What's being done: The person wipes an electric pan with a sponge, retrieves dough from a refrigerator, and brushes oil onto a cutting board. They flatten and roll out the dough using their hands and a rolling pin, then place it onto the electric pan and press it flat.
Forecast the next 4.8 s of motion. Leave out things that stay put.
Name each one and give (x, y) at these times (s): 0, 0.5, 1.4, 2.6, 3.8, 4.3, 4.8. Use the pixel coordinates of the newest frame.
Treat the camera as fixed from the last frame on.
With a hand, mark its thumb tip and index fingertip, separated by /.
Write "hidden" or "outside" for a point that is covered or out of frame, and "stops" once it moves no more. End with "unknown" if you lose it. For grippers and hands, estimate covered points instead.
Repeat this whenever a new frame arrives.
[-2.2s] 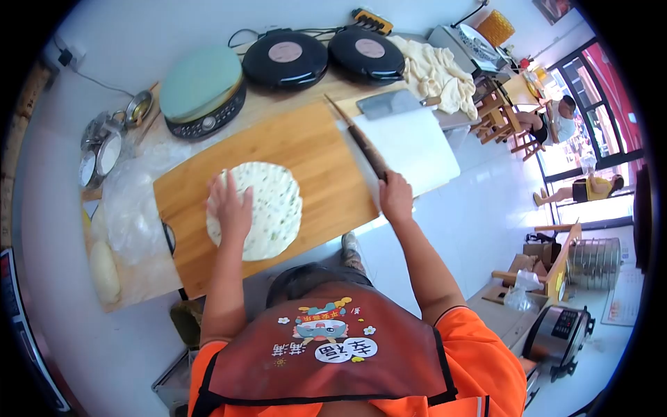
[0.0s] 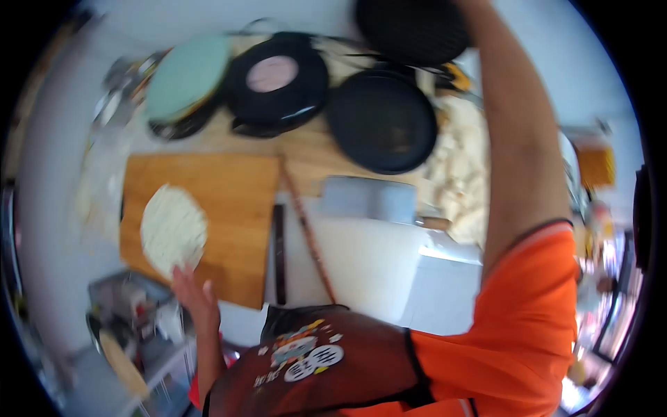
dark wooden rolling pin: (279, 253) (279, 253) (191, 227) (188, 201) (167, 249) (165, 257) (167, 256)

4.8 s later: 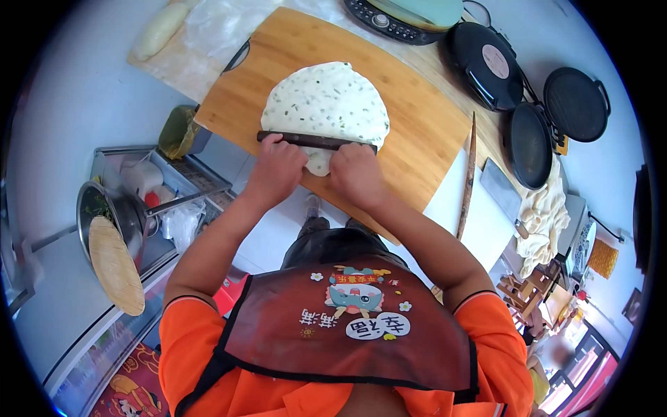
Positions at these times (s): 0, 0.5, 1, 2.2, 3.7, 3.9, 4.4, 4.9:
flat round scallion dough: (325, 115) (324, 108) (327, 104) (338, 80) (535, 136) (536, 141) (535, 145) (536, 147)
left hand: (299, 162)/(301, 160) (308, 142)/(316, 122) (322, 136)/(321, 107) (315, 91)/(321, 71) (527, 135)/(536, 132) (525, 137)/(536, 134) (522, 143)/(531, 140) (523, 149)/(531, 146)
right hand: (335, 167)/(338, 164) (339, 152)/(335, 131) (336, 162)/(336, 128) (364, 96)/(360, 85) (540, 166)/(544, 156) (543, 172)/(544, 162) (540, 181)/(543, 171) (540, 182)/(542, 171)

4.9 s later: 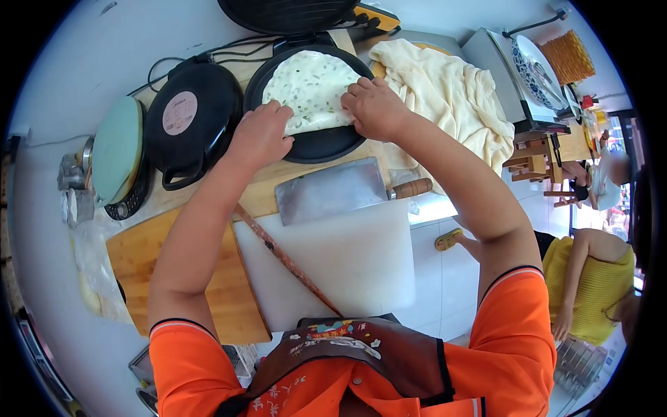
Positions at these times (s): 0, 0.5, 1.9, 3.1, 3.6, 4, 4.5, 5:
flat round scallion dough: (312, 94) (310, 95) (317, 100) (321, 106) (322, 106) (325, 108) (318, 103) (316, 103)
dark wooden rolling pin: hidden hidden (312, 141) (328, 242) (330, 261) stops
left hand: (282, 136)/(287, 116) (280, 138)/(290, 117) (294, 143)/(296, 108) (336, 136)/(355, 106) (335, 139)/(353, 100) (334, 130)/(352, 97) (329, 95)/(294, 75) (321, 89)/(290, 70)
right hand: (360, 119)/(349, 104) (354, 123)/(339, 108) (345, 150)/(356, 122) (361, 258)/(374, 236) (357, 277)/(368, 257) (358, 281)/(370, 264) (357, 279)/(370, 265) (356, 275)/(369, 261)

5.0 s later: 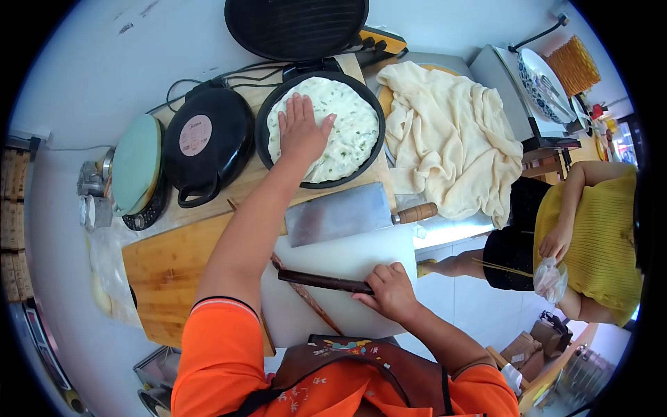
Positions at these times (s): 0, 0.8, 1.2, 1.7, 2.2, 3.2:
dark wooden rolling pin: (336, 284) (336, 282) (336, 283) (336, 282) (339, 267) (313, 253)
left hand: (329, 116)/(299, 96) (353, 112)/(347, 94) (325, 101)/(312, 86) (256, 150)/(273, 138) (257, 145)/(271, 131) (331, 184)/(330, 183)
right hand: (359, 297)/(372, 284) (358, 295)/(371, 281) (359, 295)/(372, 282) (359, 295)/(372, 282) (362, 284)/(374, 274) (323, 269)/(331, 256)

